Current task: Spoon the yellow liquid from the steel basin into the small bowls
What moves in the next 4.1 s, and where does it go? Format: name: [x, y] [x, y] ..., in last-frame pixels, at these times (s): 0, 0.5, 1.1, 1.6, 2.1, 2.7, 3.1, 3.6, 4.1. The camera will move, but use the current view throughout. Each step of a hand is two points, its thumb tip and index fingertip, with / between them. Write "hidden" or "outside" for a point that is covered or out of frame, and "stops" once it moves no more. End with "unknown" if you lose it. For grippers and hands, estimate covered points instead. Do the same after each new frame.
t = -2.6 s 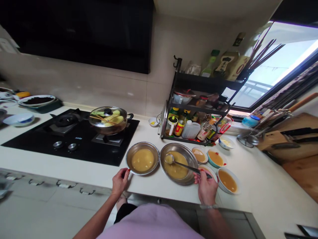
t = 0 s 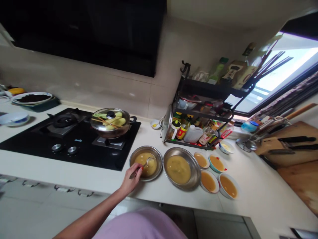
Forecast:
long-handled steel ladle: [142, 167] [141, 180] [154, 177] [170, 176] [162, 173] [161, 175] [150, 175] [141, 179] [156, 178]
left hand: [142, 169]/[143, 170] [141, 178]/[141, 177] [154, 180]/[155, 178] [172, 177]/[172, 177] [160, 170]/[160, 171] [159, 173]/[159, 173] [148, 173]/[147, 173] [142, 179]/[141, 178] [157, 177]/[156, 176]

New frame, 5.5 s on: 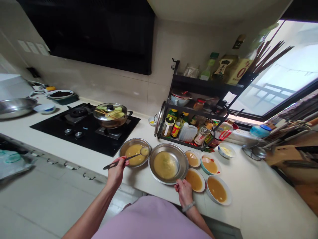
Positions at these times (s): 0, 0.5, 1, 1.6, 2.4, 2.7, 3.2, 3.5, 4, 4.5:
long-handled steel ladle: [127, 159] [122, 161] [143, 164] [144, 163] [128, 161] [132, 162] [149, 167] [144, 166] [133, 160] [126, 160]
left hand: [124, 157]/[125, 157] [123, 161]/[124, 160] [142, 164]/[144, 165] [143, 160]/[145, 161] [128, 164]/[130, 163] [132, 165]/[135, 163] [147, 165]/[149, 168] [142, 162]/[143, 164] [130, 158]/[130, 159] [127, 164]/[129, 163]

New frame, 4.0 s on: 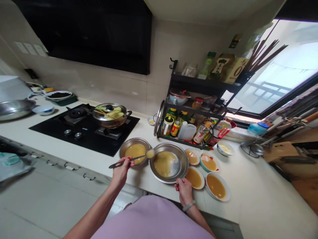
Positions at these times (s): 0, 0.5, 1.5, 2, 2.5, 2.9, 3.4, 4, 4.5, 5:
long-handled steel ladle: [133, 159] [126, 159] [149, 163] [137, 161] [124, 160] [132, 161] [148, 168] [142, 165] [128, 159] [130, 159]
left hand: [130, 157]/[130, 158] [127, 164]/[129, 162] [147, 159]/[148, 161] [134, 158]/[135, 159] [124, 159]/[126, 159] [132, 166]/[135, 163] [147, 169]/[149, 171] [140, 161]/[140, 163] [125, 156]/[126, 157] [129, 165]/[132, 163]

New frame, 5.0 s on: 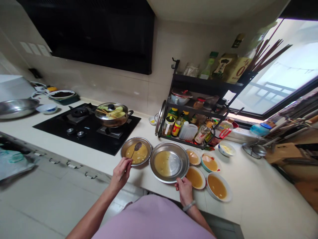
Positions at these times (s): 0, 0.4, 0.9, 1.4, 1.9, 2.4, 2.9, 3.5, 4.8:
long-handled steel ladle: [131, 158] [147, 167] [145, 166] [137, 161] [129, 161] [146, 167] [144, 166] [139, 162] [151, 168]
left hand: [131, 164]/[134, 161] [148, 170]/[150, 170] [143, 162]/[144, 164] [135, 158]/[135, 159] [130, 164]/[131, 162] [147, 169]/[149, 169] [143, 162]/[143, 164] [137, 159]/[137, 160] [151, 169]/[153, 170]

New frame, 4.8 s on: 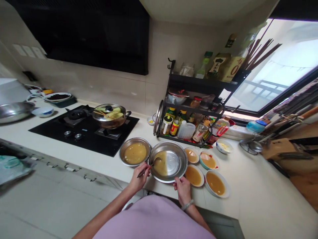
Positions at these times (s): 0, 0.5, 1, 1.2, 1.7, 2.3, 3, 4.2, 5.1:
long-handled steel ladle: [150, 167] [143, 164] [129, 159] [125, 159] [140, 164] [143, 167] [132, 161] [149, 170] [130, 159]
left hand: [150, 168]/[151, 170] [142, 161]/[142, 163] [127, 156]/[127, 157] [127, 159]/[127, 158] [141, 167]/[143, 166] [142, 163]/[142, 164] [130, 158]/[130, 159] [147, 168]/[149, 171] [128, 156]/[128, 157]

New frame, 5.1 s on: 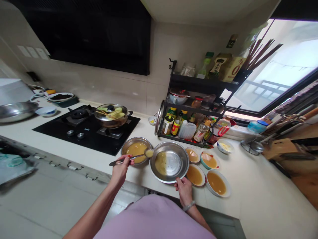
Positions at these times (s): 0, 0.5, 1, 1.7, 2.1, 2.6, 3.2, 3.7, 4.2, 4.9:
long-handled steel ladle: [132, 158] [130, 156] [150, 166] [144, 165] [133, 159] [131, 157] [150, 167] [143, 164] [129, 158] [149, 166]
left hand: [130, 155]/[130, 156] [131, 162]/[134, 161] [150, 170]/[153, 170] [143, 161]/[142, 163] [131, 156]/[131, 157] [131, 163]/[134, 162] [149, 166]/[150, 168] [141, 161]/[141, 162] [127, 156]/[127, 157] [148, 170]/[152, 169]

